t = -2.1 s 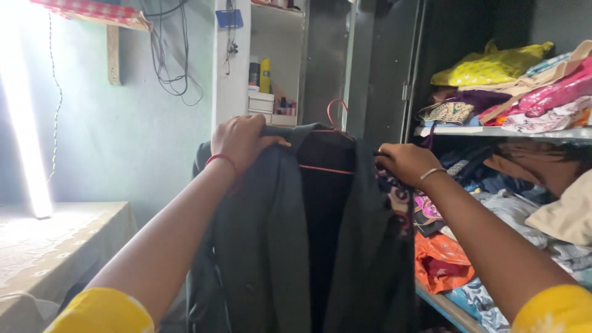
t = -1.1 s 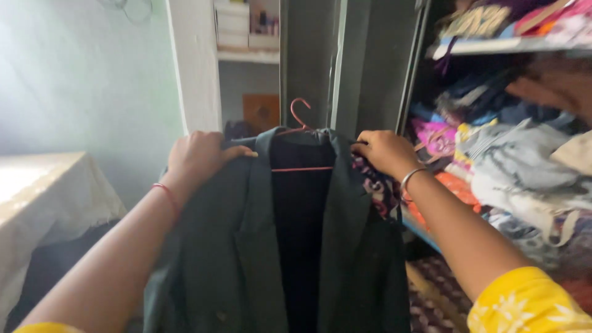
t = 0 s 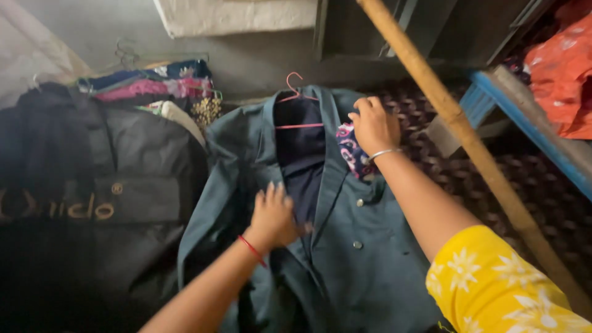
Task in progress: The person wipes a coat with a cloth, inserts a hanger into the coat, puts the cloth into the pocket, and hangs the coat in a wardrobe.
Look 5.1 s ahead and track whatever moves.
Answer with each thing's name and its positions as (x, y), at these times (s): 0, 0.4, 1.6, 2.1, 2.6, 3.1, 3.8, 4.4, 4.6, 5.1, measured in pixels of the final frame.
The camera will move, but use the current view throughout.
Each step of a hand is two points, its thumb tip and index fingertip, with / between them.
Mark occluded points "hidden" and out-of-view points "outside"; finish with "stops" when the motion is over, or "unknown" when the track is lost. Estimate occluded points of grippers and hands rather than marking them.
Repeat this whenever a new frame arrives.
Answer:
teal blazer coat: (310, 227) (318, 228) (317, 235) (321, 226) (328, 226) (318, 228) (324, 239) (324, 228) stops
pink wire hanger: (298, 96) (289, 130) stops
navy and pink patterned cloth: (353, 151) (368, 309) outside (372, 322) (371, 327) (368, 319) (395, 332) (315, 273) (318, 260) (302, 174)
left hand: (308, 226)/(283, 193) (314, 294)/(289, 263) (316, 293)/(309, 289) (324, 275)/(325, 267) (333, 296)/(323, 265) (313, 275)/(307, 256) (245, 289)/(242, 284) (289, 270)/(282, 257) (266, 195)/(263, 187) (281, 160)/(268, 141)
right hand: (351, 117)/(357, 113) (346, 272)/(348, 265) (322, 283)/(332, 274) (350, 272)/(348, 268) (352, 276)/(351, 270) (351, 274)/(352, 257) (414, 311)/(412, 292) (318, 284)/(324, 265) (314, 276)/(317, 259) (308, 184)/(308, 175)

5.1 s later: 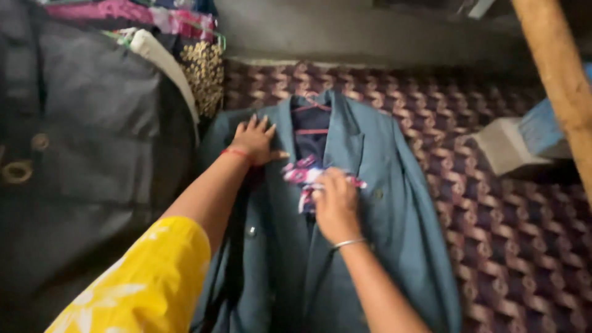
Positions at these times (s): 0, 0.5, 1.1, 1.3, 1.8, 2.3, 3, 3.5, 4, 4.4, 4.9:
teal blazer coat: (319, 240) (314, 236) (311, 234) (315, 228) (313, 213) (300, 248) outside outside outside hidden hidden
pink wire hanger: (312, 105) (312, 105) (309, 123) (309, 122) (309, 94) (355, 166) hidden hidden hidden hidden hidden
navy and pink patterned cloth: (313, 180) (309, 194) (308, 201) (312, 201) (306, 209) (395, 208) hidden hidden hidden hidden hidden
left hand: (284, 152)/(273, 124) (271, 143)/(261, 131) (296, 133)/(289, 122) (293, 118)/(291, 110) (292, 105)/(284, 103) (317, 173)/(304, 139) unknown
right hand: (318, 195)/(321, 182) (308, 207)/(309, 194) (306, 213)/(310, 199) (307, 213)/(310, 199) (306, 220)/(308, 208) (399, 210)/(416, 169) unknown

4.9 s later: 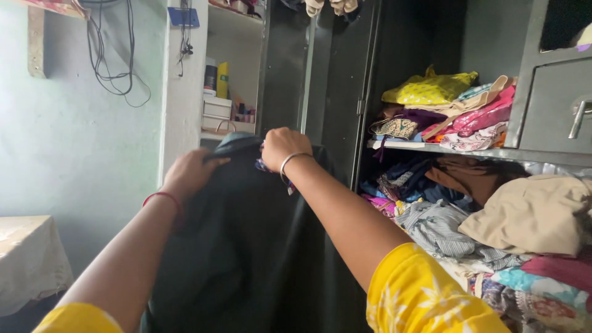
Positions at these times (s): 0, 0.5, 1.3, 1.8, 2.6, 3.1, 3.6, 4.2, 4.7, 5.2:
teal blazer coat: (254, 250) (271, 255) outside outside outside outside outside outside outside outside
pink wire hanger: (227, 130) (264, 127) (301, 255) (318, 258) (324, 253) (334, 267) (331, 278) (321, 279) (313, 276) hidden
navy and pink patterned cloth: (276, 173) (293, 171) (327, 289) (341, 291) (355, 312) (364, 319) (364, 325) (359, 322) (354, 319) (326, 310)
left hand: (227, 161)/(214, 159) (256, 155)/(244, 147) (285, 288)/(284, 267) (288, 298)/(284, 283) (295, 262)/(295, 256) (310, 278)/(306, 271) (309, 290)/(297, 275) (287, 305)/(278, 289) (299, 308)/(296, 286) (299, 303)/(298, 295)
right hand: (266, 149)/(272, 150) (289, 152)/(291, 147) (320, 277)/(330, 276) (338, 279)/(347, 281) (348, 300)/(359, 295) (360, 310)/(367, 313) (361, 314)/(369, 318) (356, 312)/(365, 314) (348, 306)/(356, 308) (328, 299)/(330, 293)

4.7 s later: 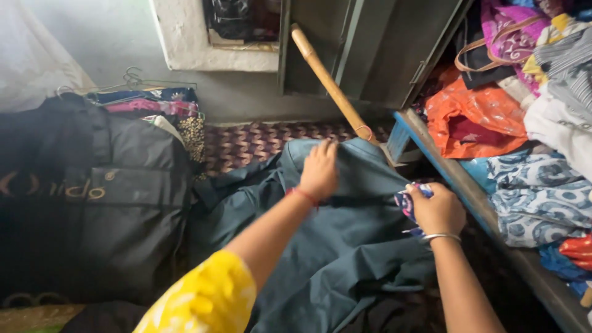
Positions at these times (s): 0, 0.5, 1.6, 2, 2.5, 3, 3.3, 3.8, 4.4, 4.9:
teal blazer coat: (314, 236) (316, 245) (319, 243) (326, 218) (316, 211) (306, 223) (301, 215) (294, 216) (297, 226) (284, 232)
pink wire hanger: (365, 134) hidden (374, 149) (402, 117) (388, 104) (357, 92) (354, 95) (368, 104) (371, 106) (347, 111)
navy and pink patterned cloth: (410, 202) (373, 186) (347, 154) (283, 125) (286, 271) (327, 156) (295, 222) (314, 280) (328, 283) (311, 210)
left hand: (335, 170)/(335, 143) (337, 164)/(337, 154) (341, 159)/(339, 151) (281, 128)/(271, 128) (300, 236)/(298, 215) (325, 172)/(318, 157) (288, 210)/(282, 205) (307, 289)/(307, 270) (310, 286)/(310, 272) (307, 224)/(297, 207)
right hand: (408, 186)/(419, 189) (381, 175)/(386, 166) (379, 184)/(397, 171) (394, 157)/(412, 165) (383, 146)/(393, 153) (360, 136)/(362, 142) (355, 142)/(358, 146) (366, 153)/(371, 154) (367, 159)/(368, 156) (349, 164)/(348, 156)

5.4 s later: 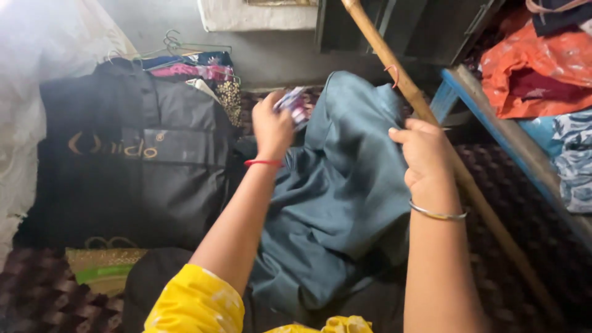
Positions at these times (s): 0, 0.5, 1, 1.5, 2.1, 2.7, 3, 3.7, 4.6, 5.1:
pink wire hanger: (394, 77) (396, 87) (396, 91) (381, 96) (374, 120) (368, 125) (377, 110) (382, 81) (400, 100) (389, 104)
navy and pink patterned cloth: (294, 106) (311, 207) (317, 178) (299, 140) (291, 123) (296, 122) (296, 129) (303, 90) (312, 101) (297, 109)
left hand: (290, 115)/(286, 102) (316, 195)/(303, 188) (329, 193)/(314, 179) (290, 122)/(299, 135) (288, 116)/(290, 117) (310, 111)/(308, 101) (313, 116)/(317, 100) (306, 79)/(307, 63) (321, 91)/(325, 75) (309, 103)/(312, 89)
right hand: (391, 130)/(390, 121) (395, 139)/(390, 128) (394, 140)/(397, 130) (388, 143)/(400, 132) (377, 152)/(385, 144) (382, 159)/(385, 145) (386, 149)/(395, 133) (422, 193)/(452, 173) (402, 103)/(395, 105) (389, 110)/(389, 104)

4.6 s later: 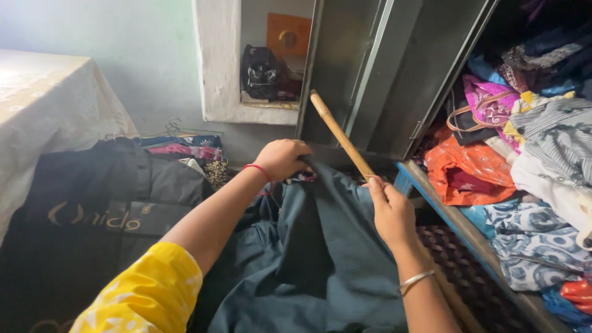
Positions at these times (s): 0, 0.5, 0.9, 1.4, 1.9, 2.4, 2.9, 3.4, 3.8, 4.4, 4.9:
teal blazer coat: (305, 259) (307, 270) (315, 266) (315, 259) (304, 257) (308, 255) (296, 270) (307, 278) (309, 270) (298, 274) (297, 279)
pink wire hanger: (370, 180) (361, 184) (371, 184) (398, 196) (391, 196) (390, 194) (374, 194) (358, 191) (339, 171) (327, 175) (328, 184)
navy and pink patterned cloth: (298, 177) (285, 182) (293, 182) (266, 134) (282, 247) (324, 302) (345, 230) (322, 228) (301, 321) (289, 313) (302, 331)
left hand: (306, 169)/(309, 155) (295, 178)/(298, 165) (302, 176)/(300, 164) (270, 127)/(250, 125) (278, 236)/(272, 236) (317, 283)/(312, 267) (338, 244)/(332, 232) (314, 213)/(305, 211) (295, 316)/(294, 311) (269, 331)/(266, 317) outside/(278, 331)
right hand: (371, 183)/(367, 184) (361, 189)/(362, 183) (354, 198)/(360, 189) (380, 201)/(381, 197) (373, 201)/(374, 196) (368, 199)/(370, 193) (357, 199)/(357, 194) (346, 200)/(346, 193) (333, 182)/(333, 176) (319, 183)/(318, 179) (318, 194)/(316, 189)

